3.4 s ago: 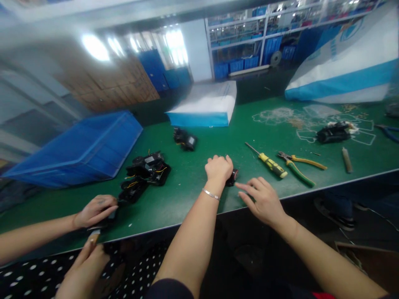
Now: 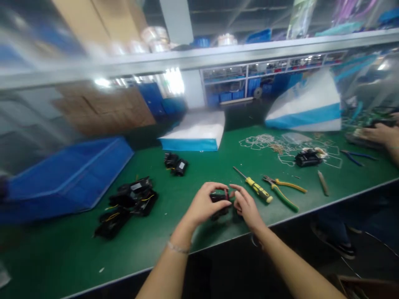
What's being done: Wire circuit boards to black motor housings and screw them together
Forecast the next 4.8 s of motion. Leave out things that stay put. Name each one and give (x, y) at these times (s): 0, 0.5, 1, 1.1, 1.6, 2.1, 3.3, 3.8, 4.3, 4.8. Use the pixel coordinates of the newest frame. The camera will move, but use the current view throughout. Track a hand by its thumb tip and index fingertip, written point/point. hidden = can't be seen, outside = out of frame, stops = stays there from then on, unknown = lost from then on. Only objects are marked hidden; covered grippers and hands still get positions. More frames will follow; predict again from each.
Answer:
black motor housing: (219, 203) (215, 210) (197, 205) (194, 204) (189, 196) (178, 179) (173, 176) stops
small round black part: (240, 188) (248, 180) (20, 138) outside hidden hidden hidden hidden hidden hidden
black motor housing: (307, 158) (307, 158) (307, 158) (307, 158) (307, 158) (307, 158) (317, 142) (261, 146) (243, 187) (241, 191)
circuit board in white casing: (322, 154) hidden hidden hidden hidden hidden hidden (233, 167) (205, 197) (206, 214)
left hand: (228, 201)/(226, 188) (233, 223)/(233, 201) unknown

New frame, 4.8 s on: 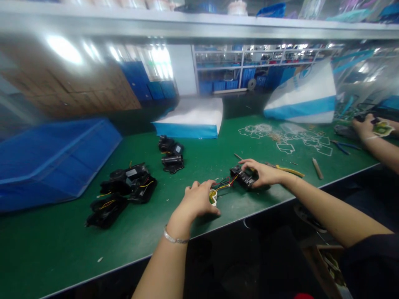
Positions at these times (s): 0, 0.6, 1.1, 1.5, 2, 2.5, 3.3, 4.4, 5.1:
green and yellow cutting pliers: (287, 171) (287, 171) (277, 171) (270, 193) (250, 199) (249, 199) (249, 199) (250, 196) (297, 174)
black motor housing: (246, 176) (238, 180) stops
circuit board in white casing: (212, 198) (216, 205) stops
left hand: (219, 216)/(215, 184) (232, 192)/(229, 176) (231, 192)/(232, 179) (235, 190)/(232, 189) (230, 186)/(230, 187) (231, 186)/(228, 188) (230, 187)/(228, 189) (230, 184)/(228, 188) (230, 190)/(227, 187)
right hand: (253, 185)/(242, 173) (273, 178)/(274, 167) (279, 176)/(282, 166) (273, 197)/(263, 195) (254, 207)/(249, 207) (250, 206)/(246, 206) (246, 204)/(248, 208) (247, 197)/(250, 207) (265, 176)/(268, 163)

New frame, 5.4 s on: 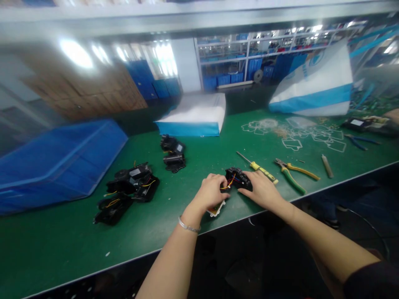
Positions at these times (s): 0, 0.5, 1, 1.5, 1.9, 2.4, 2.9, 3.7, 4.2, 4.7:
black motor housing: (239, 179) (278, 141) (268, 134) (227, 162) (211, 166) (217, 177) (218, 178) (221, 174) stops
circuit board in white casing: (216, 208) (222, 187) (242, 188) (264, 179) stops
blue battery with red wires: hidden (274, 141) (263, 134) (235, 153) (212, 168) (214, 180) hidden hidden hidden hidden
left hand: (228, 195)/(225, 188) (234, 202)/(246, 197) (259, 208)/(273, 201) (233, 168)/(223, 148) (212, 160)/(207, 154) (217, 168)/(217, 166) (222, 175)/(223, 172) (226, 168)/(225, 166) (224, 166)/(223, 164) (224, 166)/(222, 164)
right hand: (240, 189)/(241, 173) (276, 149)/(283, 141) (275, 137)/(277, 133) (231, 158)/(231, 151) (234, 206)/(228, 199) (227, 192)/(223, 181) (224, 187)/(224, 185) (232, 186)/(235, 189) (229, 196)/(235, 202) (233, 195)/(237, 207)

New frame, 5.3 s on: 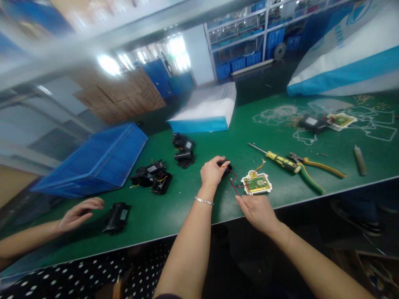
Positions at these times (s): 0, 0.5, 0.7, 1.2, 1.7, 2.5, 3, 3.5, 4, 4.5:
black motor housing: (224, 167) (227, 167) (226, 169) (229, 168) (230, 171) (227, 171) (227, 167) (230, 171) (220, 163) (220, 160)
left hand: (228, 162)/(225, 160) (230, 162)/(226, 161) (230, 161)/(226, 161) (232, 162)/(228, 160) (231, 162)/(229, 160) (231, 164)/(229, 160) (230, 160)/(229, 159) (235, 168)/(232, 164) (223, 159)/(221, 157) (220, 161)/(218, 157)
right hand: (239, 198)/(246, 209) (239, 201)/(247, 214) (240, 201)/(247, 213) (243, 186)/(239, 175) (236, 173)/(236, 161) (234, 174)/(235, 177) (242, 173)/(247, 160) (230, 181)/(236, 188) (240, 200)/(248, 215) (240, 191)/(246, 199)

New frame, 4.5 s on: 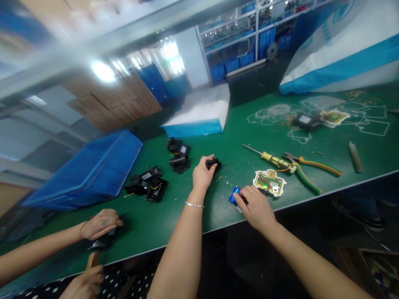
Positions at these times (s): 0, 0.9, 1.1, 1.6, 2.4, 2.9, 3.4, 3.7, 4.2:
black motor housing: (213, 164) (196, 175) (180, 179) (176, 184) (168, 192) stops
circuit board in white casing: (269, 183) (269, 183) (269, 183) (269, 183) (267, 182) (268, 181) (274, 179) (319, 176) hidden
blue battery with red wires: (235, 196) (233, 197) (233, 198) (233, 196) (234, 197) (234, 197) (233, 200) (236, 200) (387, 244)
left hand: (214, 164)/(212, 160) (197, 176)/(202, 167) (188, 187)/(197, 175) (190, 189)/(191, 184) (238, 216)/(246, 188) (238, 211)/(241, 196) (241, 211)/(241, 203) (241, 211)/(241, 206) (276, 221)/(281, 189)
right hand: (235, 195)/(241, 203) (234, 203)/(240, 203) (234, 204)/(241, 203) (235, 199)/(240, 202) (281, 189)/(285, 179) (270, 192)/(278, 172) (276, 189)/(285, 174) (316, 192)/(351, 171) unknown

